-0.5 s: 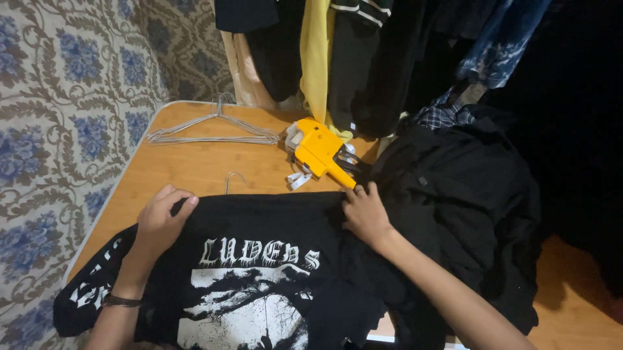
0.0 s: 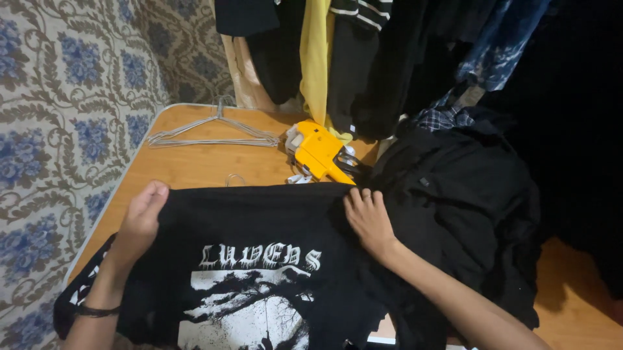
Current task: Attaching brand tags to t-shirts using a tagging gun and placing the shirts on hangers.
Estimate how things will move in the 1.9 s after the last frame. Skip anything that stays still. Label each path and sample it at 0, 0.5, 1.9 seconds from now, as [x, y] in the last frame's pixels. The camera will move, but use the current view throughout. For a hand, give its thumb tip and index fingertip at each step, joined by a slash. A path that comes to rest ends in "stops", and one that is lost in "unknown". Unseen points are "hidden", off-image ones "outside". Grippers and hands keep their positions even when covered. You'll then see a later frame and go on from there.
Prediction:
left hand: [164, 190]/[168, 201] [215, 223]/[217, 211] [125, 198]/[132, 198]
right hand: [353, 221]/[353, 201] [357, 213]/[355, 210] [375, 194]/[383, 193]

